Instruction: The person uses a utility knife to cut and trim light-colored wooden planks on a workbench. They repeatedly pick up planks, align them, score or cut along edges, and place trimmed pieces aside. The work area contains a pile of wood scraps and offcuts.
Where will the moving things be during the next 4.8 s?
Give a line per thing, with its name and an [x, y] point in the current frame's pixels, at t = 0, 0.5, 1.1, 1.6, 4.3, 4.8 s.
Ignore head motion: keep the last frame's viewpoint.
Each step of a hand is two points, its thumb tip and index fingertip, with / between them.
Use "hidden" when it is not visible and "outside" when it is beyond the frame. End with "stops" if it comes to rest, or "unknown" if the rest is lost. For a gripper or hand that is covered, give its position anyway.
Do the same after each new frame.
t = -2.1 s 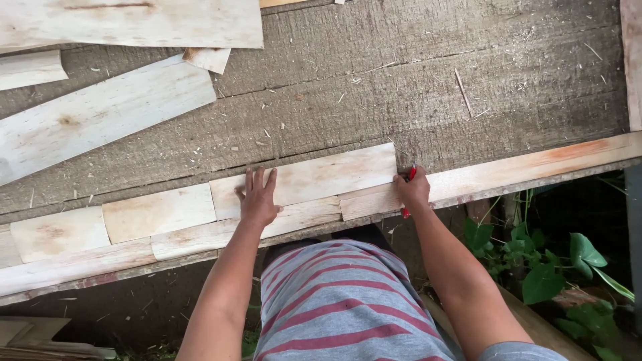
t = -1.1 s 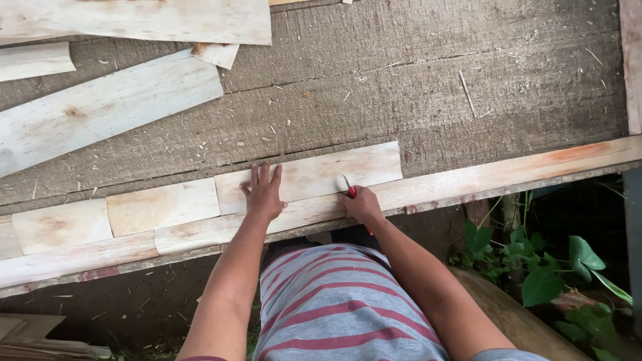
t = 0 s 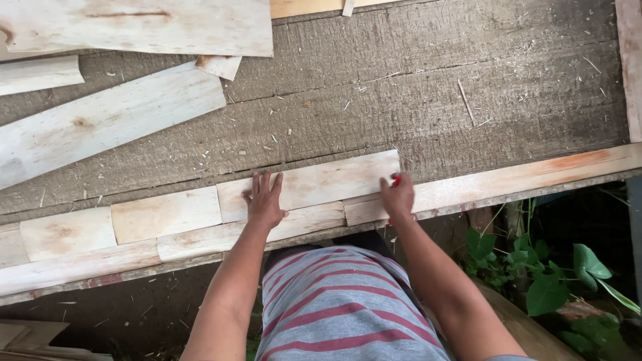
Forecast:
red utility knife: [396, 183] [408, 189] [408, 188] [411, 178] outside outside
left hand: [287, 213]/[280, 176] [286, 210]/[280, 175] [282, 206]/[278, 175] [312, 200]/[310, 169] unknown
right hand: [381, 182]/[390, 181] [394, 182]/[402, 183] [395, 180]/[402, 182] [396, 176]/[407, 177] outside outside

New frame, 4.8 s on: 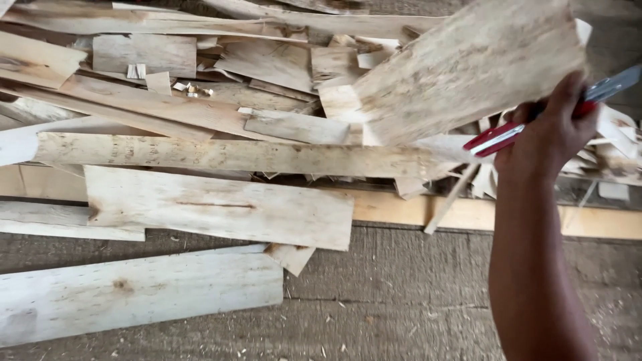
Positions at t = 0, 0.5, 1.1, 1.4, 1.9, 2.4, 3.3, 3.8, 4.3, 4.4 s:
red utility knife: [537, 116] [426, 294] [437, 186] [417, 124] [442, 89] [418, 231] [459, 233] [459, 332] [438, 337] [434, 334]
short pale veneer piece with ragged end: [466, 68] [377, 258] stops
tan rectangular veneer piece: hidden [388, 100] [388, 100] [388, 100] [396, 71] [403, 187] [377, 222] [373, 273] [338, 297] [332, 296]
right hand: [574, 80]/[557, 93] [439, 269]/[431, 280] [422, 171]/[431, 160] [404, 126]/[394, 113] [435, 85]/[436, 80] [403, 218]/[400, 208] [439, 230]/[451, 223] [447, 307]/[457, 304] [424, 320]/[427, 307] [418, 321]/[417, 308]

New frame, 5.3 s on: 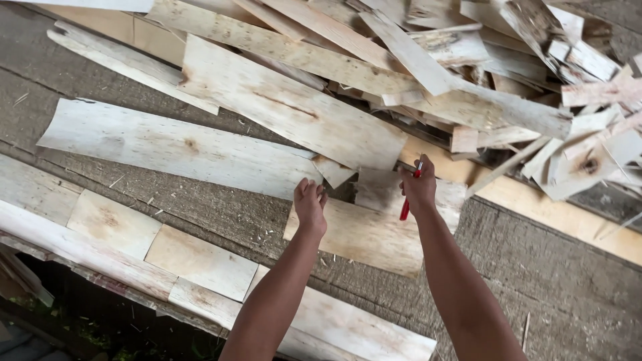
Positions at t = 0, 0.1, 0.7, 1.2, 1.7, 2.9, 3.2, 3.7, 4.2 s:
red utility knife: [411, 191] [407, 182] [402, 202] [412, 266] [434, 323] [543, 355] [573, 343] [482, 281] [441, 268]
long pale veneer sheet with dark streak: [289, 108] [290, 106] [267, 158] [263, 184] [312, 216] [426, 278] [449, 277] [456, 289] [446, 301]
left hand: [313, 183]/[307, 181] [313, 171]/[305, 170] [272, 181]/[292, 169] [307, 215]/[303, 207] [328, 238]/[326, 230] [408, 290]/[404, 286] [434, 298]/[431, 295] [443, 321]/[444, 320] [395, 289]/[402, 293]
right hand: [402, 171]/[423, 162] [397, 160]/[421, 153] [392, 202]/[388, 188] [397, 256]/[400, 237] [430, 298]/[440, 288] [547, 336]/[552, 325] [569, 343]/[575, 333] [471, 277]/[476, 259] [431, 268]/[437, 261]

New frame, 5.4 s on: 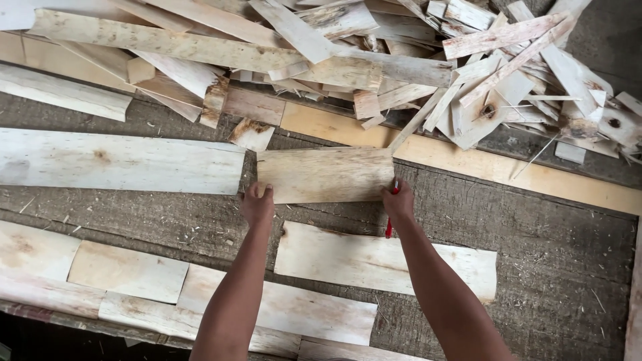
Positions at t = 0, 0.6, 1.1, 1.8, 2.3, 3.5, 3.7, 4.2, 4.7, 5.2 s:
red utility knife: [392, 208] [391, 214] [409, 204] [461, 129] [424, 231] [431, 295] [426, 298] [441, 309] [443, 315] [462, 336]
long pale veneer sheet with dark streak: [384, 263] [384, 263] [384, 263] [384, 263] [384, 263] [397, 265] [395, 269] [394, 272] [399, 262] [435, 279]
tan rectangular veneer piece: [325, 174] [318, 182] [342, 148] [451, 26] [449, 65] [449, 65] [449, 65] hidden hidden hidden
left hand: [272, 185]/[259, 183] [267, 193]/[250, 186] [280, 167]/[253, 154] [316, 174]/[309, 166] [301, 209]/[285, 200] [291, 253]/[292, 252] [289, 261]/[290, 263] [287, 270]/[289, 270] [296, 254]/[297, 250] [332, 262]/[333, 260]
right hand: [382, 187]/[392, 180] [373, 199]/[377, 196] [397, 184]/[401, 183] [479, 105]/[483, 111] [409, 209]/[420, 195] [421, 295]/[429, 274] [418, 302]/[426, 276] [433, 309]/[443, 290] [461, 293]/[469, 305] [479, 314]/[485, 325]

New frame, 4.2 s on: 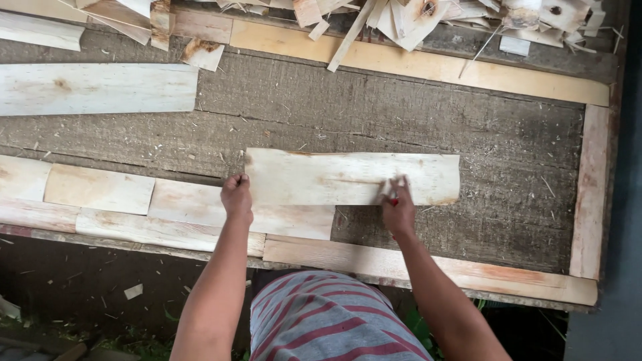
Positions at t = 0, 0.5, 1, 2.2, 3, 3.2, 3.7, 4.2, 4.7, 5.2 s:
red utility knife: [392, 199] [401, 215] [419, 230] [406, 234] [426, 267] [435, 265] [437, 258] [424, 256] [453, 249] [500, 251]
long pale veneer sheet with dark streak: [352, 178] [359, 172] [396, 187] [418, 186] [442, 221] [449, 218] [452, 207] [449, 198] stops
left hand: [245, 174]/[247, 175] [252, 158]/[253, 156] [292, 172]/[293, 170] [320, 184]/[321, 179] [349, 211]/[348, 205] [351, 215]/[352, 208] [354, 211]/[352, 206] [357, 198]/[354, 187] [412, 218]/[415, 183] [406, 217]/[413, 176]
right hand: [384, 200]/[393, 181] [415, 191]/[425, 203] [432, 207]/[440, 218] [415, 209]/[420, 214] [438, 240]/[440, 242] [442, 241]/[442, 243] [445, 234]/[449, 234] [431, 229]/[436, 229] [447, 227]/[456, 218] [499, 227]/[499, 221]

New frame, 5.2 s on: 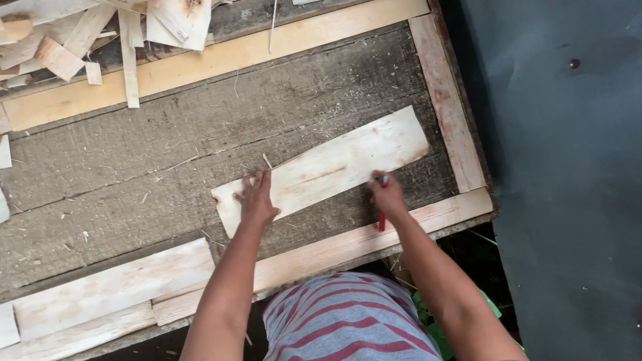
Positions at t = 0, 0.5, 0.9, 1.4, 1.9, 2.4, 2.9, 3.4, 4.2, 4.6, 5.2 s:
red utility knife: [383, 204] [435, 201] [426, 201] [426, 191] [427, 189] [423, 178] [428, 194] [434, 202] [434, 211] [417, 212] [421, 208]
long pale veneer sheet with dark streak: [321, 171] [320, 190] [309, 189] [305, 187] [303, 188] [312, 185] [314, 193] [320, 208] [322, 213] [344, 206] [345, 205]
left hand: [279, 214]/[268, 172] [295, 217]/[280, 178] [329, 217]/[327, 180] [321, 213]/[318, 179] [316, 205]/[308, 180] [218, 227]/[199, 221] [194, 222]/[205, 225] [183, 239]/[201, 239] [197, 239]/[212, 243] [222, 232]/[236, 232] [230, 228]/[235, 233]
right hand: [372, 182]/[374, 174] [427, 178]/[437, 176] [415, 179]/[416, 176] [414, 176]/[416, 176] [417, 169]/[419, 166] [409, 166]/[416, 157] [416, 175]/[424, 170] [421, 187]/[427, 182] [425, 195]/[431, 186] [416, 211]/[423, 190] [417, 212]/[427, 194]

